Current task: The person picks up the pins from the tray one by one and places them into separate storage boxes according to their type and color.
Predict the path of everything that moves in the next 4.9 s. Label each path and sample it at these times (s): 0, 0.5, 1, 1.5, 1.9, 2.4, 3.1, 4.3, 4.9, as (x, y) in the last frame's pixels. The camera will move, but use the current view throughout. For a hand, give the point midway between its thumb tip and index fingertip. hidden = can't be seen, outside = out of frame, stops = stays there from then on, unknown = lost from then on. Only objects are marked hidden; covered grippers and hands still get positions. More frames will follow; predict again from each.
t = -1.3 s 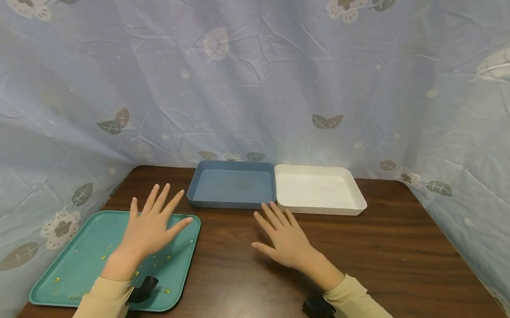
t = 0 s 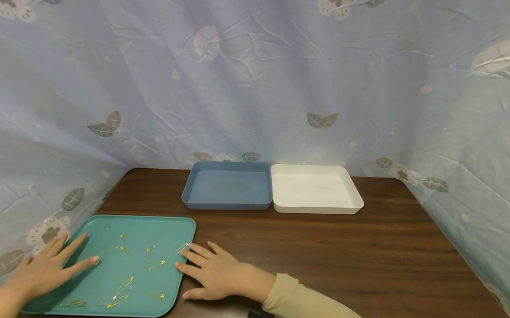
teal tray: (110, 264) (121, 262) (151, 258) (188, 257) (217, 255) (246, 253) (268, 252) stops
left hand: (90, 241) (99, 242) (123, 244) (153, 252) (173, 253) (197, 255) unknown
right hand: (179, 278) (190, 274) (218, 268) (252, 265) (278, 261) (302, 256) (323, 253) (317, 225) (315, 229)

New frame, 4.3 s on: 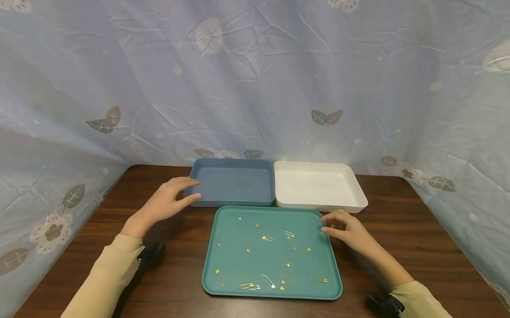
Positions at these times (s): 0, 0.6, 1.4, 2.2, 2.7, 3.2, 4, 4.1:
silver safety pin: (317, 236) (317, 236) (317, 236) (313, 241) (310, 237) (301, 230) (272, 205) (267, 201)
left hand: (199, 190) (201, 180) unknown
right hand: (320, 224) (319, 228) (319, 234) (320, 239) (319, 235) (310, 223) (287, 200) (284, 196)

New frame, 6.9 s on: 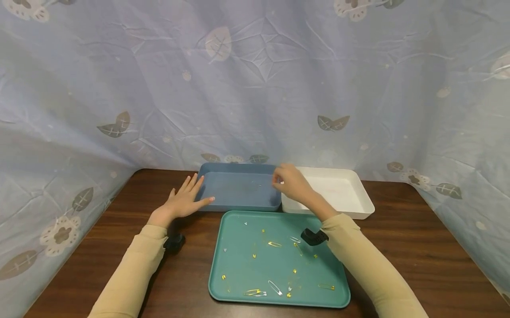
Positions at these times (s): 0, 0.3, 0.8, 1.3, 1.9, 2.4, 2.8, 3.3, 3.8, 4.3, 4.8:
silver safety pin: (296, 239) (296, 239) (296, 239) (296, 239) (296, 239) (296, 239) (294, 239) (293, 239) (294, 234) (292, 226) (282, 211)
right hand: (272, 184) (280, 190) (291, 206) (300, 222) (299, 237) (297, 240) (298, 240) (300, 240) (301, 235) (299, 228) (289, 213)

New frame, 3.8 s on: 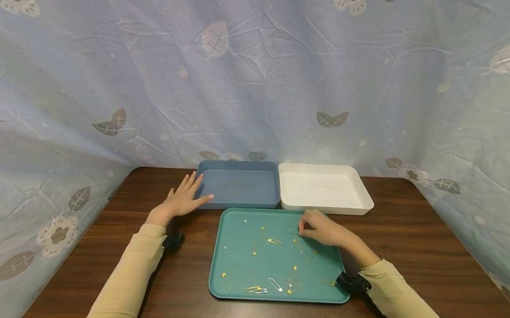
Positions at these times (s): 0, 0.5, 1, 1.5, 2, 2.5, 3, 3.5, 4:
silver safety pin: (293, 231) (291, 223) (281, 209) (269, 192) (259, 181) (256, 175) (254, 168) (254, 166) (258, 174)
right hand: (300, 232) (298, 225) (288, 210) (274, 195) (266, 184) (262, 176) (260, 167) stops

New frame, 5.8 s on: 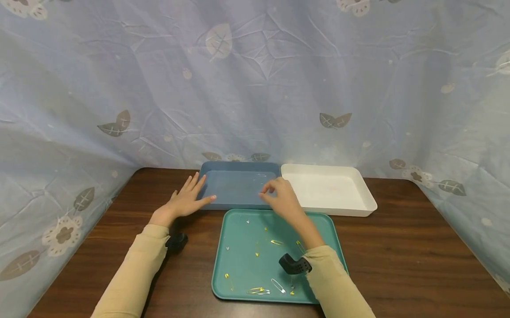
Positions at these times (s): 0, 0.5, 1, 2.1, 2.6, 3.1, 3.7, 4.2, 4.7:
silver safety pin: (246, 223) (246, 223) (246, 223) (242, 222) (242, 221) (243, 213) (252, 198) (256, 187) (253, 177)
right hand: (260, 195) (251, 204) (246, 217) (248, 222) (249, 220) (250, 211) (258, 200) (262, 191) (260, 178)

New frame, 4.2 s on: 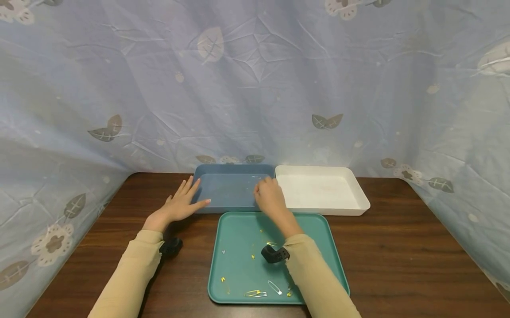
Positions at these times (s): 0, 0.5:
right hand: (256, 193) (255, 180)

